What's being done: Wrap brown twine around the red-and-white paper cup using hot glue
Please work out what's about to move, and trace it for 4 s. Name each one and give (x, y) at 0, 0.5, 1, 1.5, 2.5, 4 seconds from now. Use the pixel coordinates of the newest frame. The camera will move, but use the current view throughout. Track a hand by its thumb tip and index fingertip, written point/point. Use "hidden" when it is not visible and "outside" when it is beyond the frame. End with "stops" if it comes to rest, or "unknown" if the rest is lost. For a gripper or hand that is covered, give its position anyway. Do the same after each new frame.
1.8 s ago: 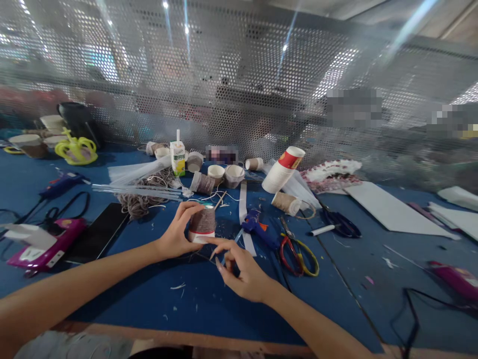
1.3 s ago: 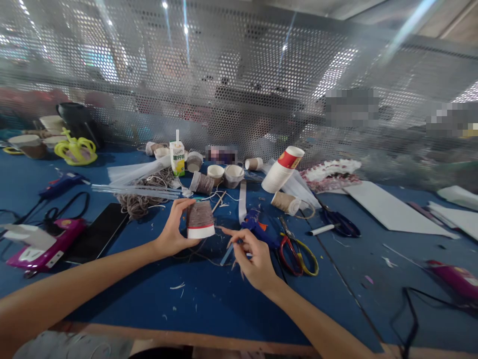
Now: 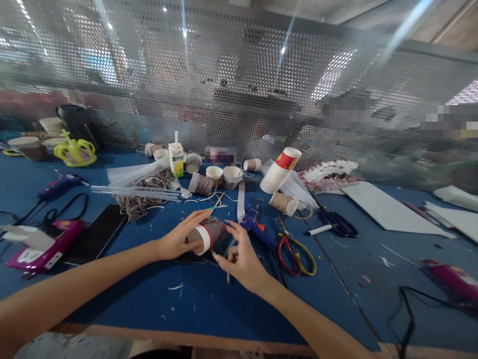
twine-wrapped red-and-white paper cup: (208, 236) (213, 234) (213, 241) (204, 218) (196, 211) (201, 219)
left hand: (201, 240)/(212, 212) (197, 230)/(208, 211) (206, 256)/(210, 214) (203, 235)/(196, 202) (198, 228)/(179, 201) (200, 233)/(203, 203)
right hand: (215, 254)/(224, 223) (208, 265)/(221, 223) (223, 262)/(226, 214) (226, 247)/(220, 219) (262, 211)/(266, 213) (242, 225)/(246, 243)

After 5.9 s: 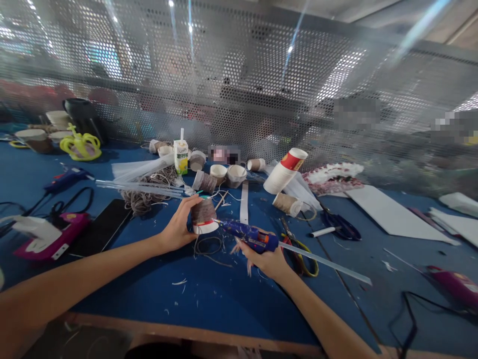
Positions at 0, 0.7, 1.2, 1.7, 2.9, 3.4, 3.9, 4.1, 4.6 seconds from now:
blue hot glue gun with orange trigger: (252, 236) (238, 243) (240, 244) (246, 240) (252, 223) (250, 226) (261, 230) stops
right hand: (237, 239)/(240, 245) (229, 246)/(237, 256) (233, 247)/(246, 255) (239, 245)/(250, 252) (245, 226)/(254, 231) (242, 236)/(245, 216) (226, 263)/(215, 248) (231, 246)/(224, 240) (237, 241)/(233, 236)

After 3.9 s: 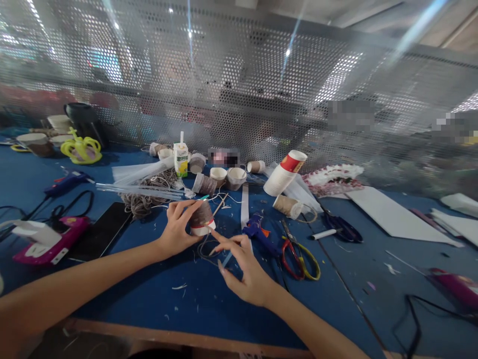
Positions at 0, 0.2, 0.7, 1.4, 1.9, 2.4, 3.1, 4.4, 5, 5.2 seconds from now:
twine-wrapped red-and-white paper cup: (202, 218) (202, 218) (206, 224) (204, 223) (204, 223) (206, 224) (214, 237) (211, 223) (210, 220) (215, 228)
left hand: (200, 227)/(203, 201) (200, 227)/(202, 201) (202, 235)/(208, 207) (203, 233)/(204, 204) (203, 232)/(208, 207) (205, 233)/(208, 209) (208, 253)/(210, 213) (206, 237)/(206, 205) (204, 233)/(203, 202) (206, 238)/(207, 210)
right hand: (226, 267)/(215, 252) (231, 249)/(225, 244) (237, 245)/(234, 239) (244, 230)/(235, 241) (232, 253)/(227, 247) (228, 254)/(225, 257) (218, 264)/(239, 215) (228, 256)/(219, 248) (247, 237)/(252, 226) (233, 251)/(242, 216)

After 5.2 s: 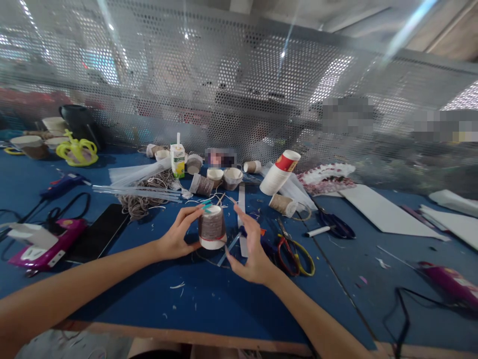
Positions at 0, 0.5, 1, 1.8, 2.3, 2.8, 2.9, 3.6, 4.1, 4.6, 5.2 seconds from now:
twine-wrapped red-and-white paper cup: (212, 227) (212, 239) (204, 215) (201, 212) (202, 219) (202, 219) (202, 220) (203, 221) (203, 221) (201, 218) (199, 217)
blue hot glue gun with orange trigger: (265, 238) (265, 238) (265, 238) (251, 228) (256, 218) (251, 223) (251, 225) (237, 246) (239, 246) (246, 242) (250, 238)
left hand: (203, 238)/(204, 209) (205, 256)/(210, 212) (202, 230)/(196, 199) (198, 228)/(198, 198) (204, 234)/(198, 202) (206, 233)/(192, 199) (206, 233)/(192, 196) (204, 236)/(203, 202) (204, 234)/(203, 204) (204, 233)/(197, 201) (204, 232)/(194, 201)
right hand: (230, 250)/(238, 215) (224, 247)/(228, 219) (230, 254)/(225, 230) (247, 235)/(254, 228) (247, 221)/(253, 222) (246, 227)/(239, 239) (240, 232)/(239, 243) (229, 248)/(234, 258) (234, 249)/(243, 257) (239, 246)/(248, 254) (241, 244)/(251, 251)

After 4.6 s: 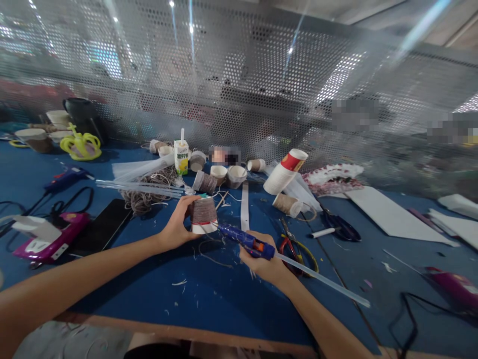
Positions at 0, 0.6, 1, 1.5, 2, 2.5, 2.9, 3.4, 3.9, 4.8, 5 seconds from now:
twine-wrapped red-and-white paper cup: (204, 215) (202, 215) (201, 213) (199, 213) (203, 218) (204, 218) (205, 220) (204, 220) (204, 220) (211, 235) (213, 238)
blue hot glue gun with orange trigger: (249, 241) (254, 237) (250, 227) (251, 219) stops
left hand: (207, 231)/(200, 199) (206, 230)/(198, 199) (204, 227)/(198, 196) (201, 225)/(203, 194) (206, 228)/(205, 200) (206, 234)/(201, 199) (207, 236)/(204, 201) (205, 238)/(201, 202) (206, 239)/(200, 203) (202, 267)/(206, 214) (202, 273)/(210, 215)
right hand: (242, 245)/(251, 254) (244, 243)/(254, 251) (247, 232)/(254, 234) (238, 252)/(230, 233) (226, 259)/(219, 248) (245, 228)/(245, 229) (227, 258)/(221, 250) (235, 242)/(234, 243) (238, 247)/(237, 245) (218, 263)/(234, 216) (220, 255)/(233, 220)

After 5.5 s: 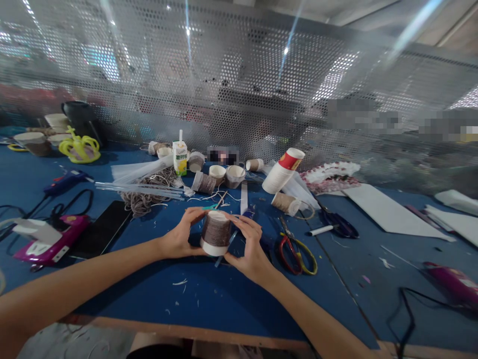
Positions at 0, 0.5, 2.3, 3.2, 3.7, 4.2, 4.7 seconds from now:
twine-wrapped red-and-white paper cup: (217, 233) (219, 232) (207, 214) (208, 215) (208, 217) (212, 220) (212, 221)
left hand: (210, 254)/(206, 211) (211, 252)/(213, 211) (199, 225)/(198, 196) (199, 227)/(203, 198) (200, 229)/(203, 198) (206, 237)/(204, 200) (204, 238)/(205, 203)
right hand: (226, 246)/(234, 218) (225, 244)/(232, 216) (236, 264)/(229, 271) (248, 234)/(247, 232) (251, 229)/(249, 232) (220, 257)/(233, 236) (231, 234)/(242, 218)

